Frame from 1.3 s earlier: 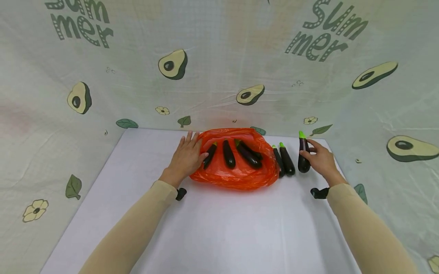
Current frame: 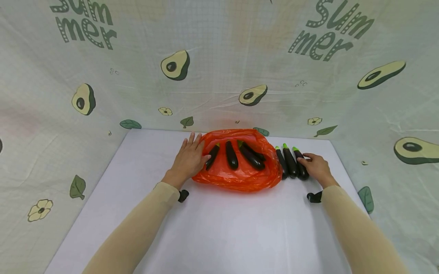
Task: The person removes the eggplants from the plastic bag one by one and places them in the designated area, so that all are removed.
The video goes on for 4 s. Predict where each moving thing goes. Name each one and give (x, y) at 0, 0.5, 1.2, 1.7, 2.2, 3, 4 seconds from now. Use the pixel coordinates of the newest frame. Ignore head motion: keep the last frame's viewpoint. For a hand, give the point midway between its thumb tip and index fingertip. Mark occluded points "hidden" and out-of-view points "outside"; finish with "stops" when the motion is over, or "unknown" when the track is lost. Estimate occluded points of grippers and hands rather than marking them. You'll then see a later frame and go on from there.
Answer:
dark purple eggplant: (232, 156) (232, 156) (232, 156) (232, 156) (232, 156) (230, 154) (233, 167)
right hand: (306, 156) (307, 157) (307, 149) (291, 140) (261, 140) (230, 149) (233, 158)

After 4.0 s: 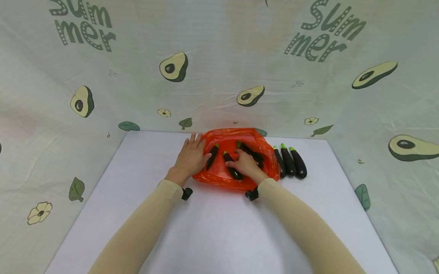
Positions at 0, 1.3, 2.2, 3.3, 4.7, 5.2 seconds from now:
dark purple eggplant: (232, 167) (247, 157) (255, 155) (277, 149) (315, 157) (312, 162)
right hand: (232, 158) (250, 151) (260, 147) (283, 141) (321, 147) (317, 153)

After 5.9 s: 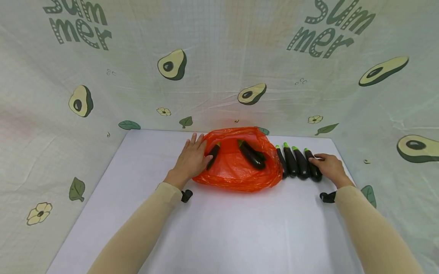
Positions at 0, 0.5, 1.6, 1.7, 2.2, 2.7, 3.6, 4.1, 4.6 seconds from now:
dark purple eggplant: (252, 156) (252, 156) (252, 156) (252, 156) (252, 156) (246, 152) (245, 154) (239, 161) (239, 157)
right hand: (318, 158) (320, 155) (293, 138) (288, 138) (258, 145) (246, 151) (248, 155) (244, 160) (242, 158)

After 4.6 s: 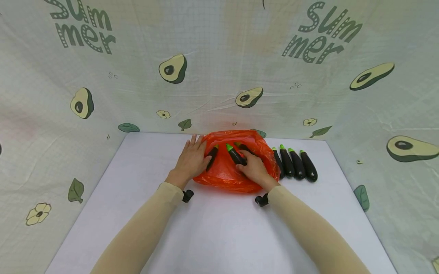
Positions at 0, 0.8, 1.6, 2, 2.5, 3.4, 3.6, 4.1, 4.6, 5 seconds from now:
dark purple eggplant: (237, 157) (243, 159) (259, 161) (278, 165) (295, 188) (291, 201) (291, 200) (291, 198) (291, 198) (287, 207)
right hand: (240, 159) (245, 155) (263, 156) (284, 159) (299, 182) (294, 195) (294, 194) (294, 192) (295, 190) (297, 182)

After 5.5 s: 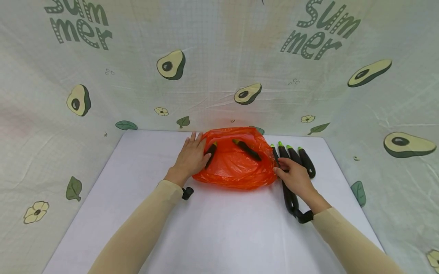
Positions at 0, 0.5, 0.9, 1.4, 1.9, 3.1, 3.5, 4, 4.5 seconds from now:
dark purple eggplant: (248, 151) (248, 151) (241, 146) (243, 145) (242, 147) (237, 157) (238, 154) (243, 152) (255, 153)
right hand: (279, 164) (248, 151) (237, 147) (242, 145) (245, 148) (237, 155) (240, 147) (245, 144) (259, 144)

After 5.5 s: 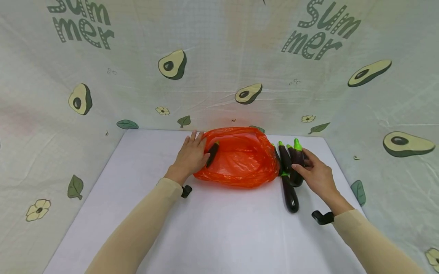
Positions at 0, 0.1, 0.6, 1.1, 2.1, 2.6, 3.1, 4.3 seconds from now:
dark purple eggplant: (297, 164) (301, 167) (306, 183) (306, 192) (302, 191) (297, 185) stops
right hand: (302, 157) (305, 160) (309, 178) (306, 187) (305, 186) (296, 170) (256, 152) (206, 147)

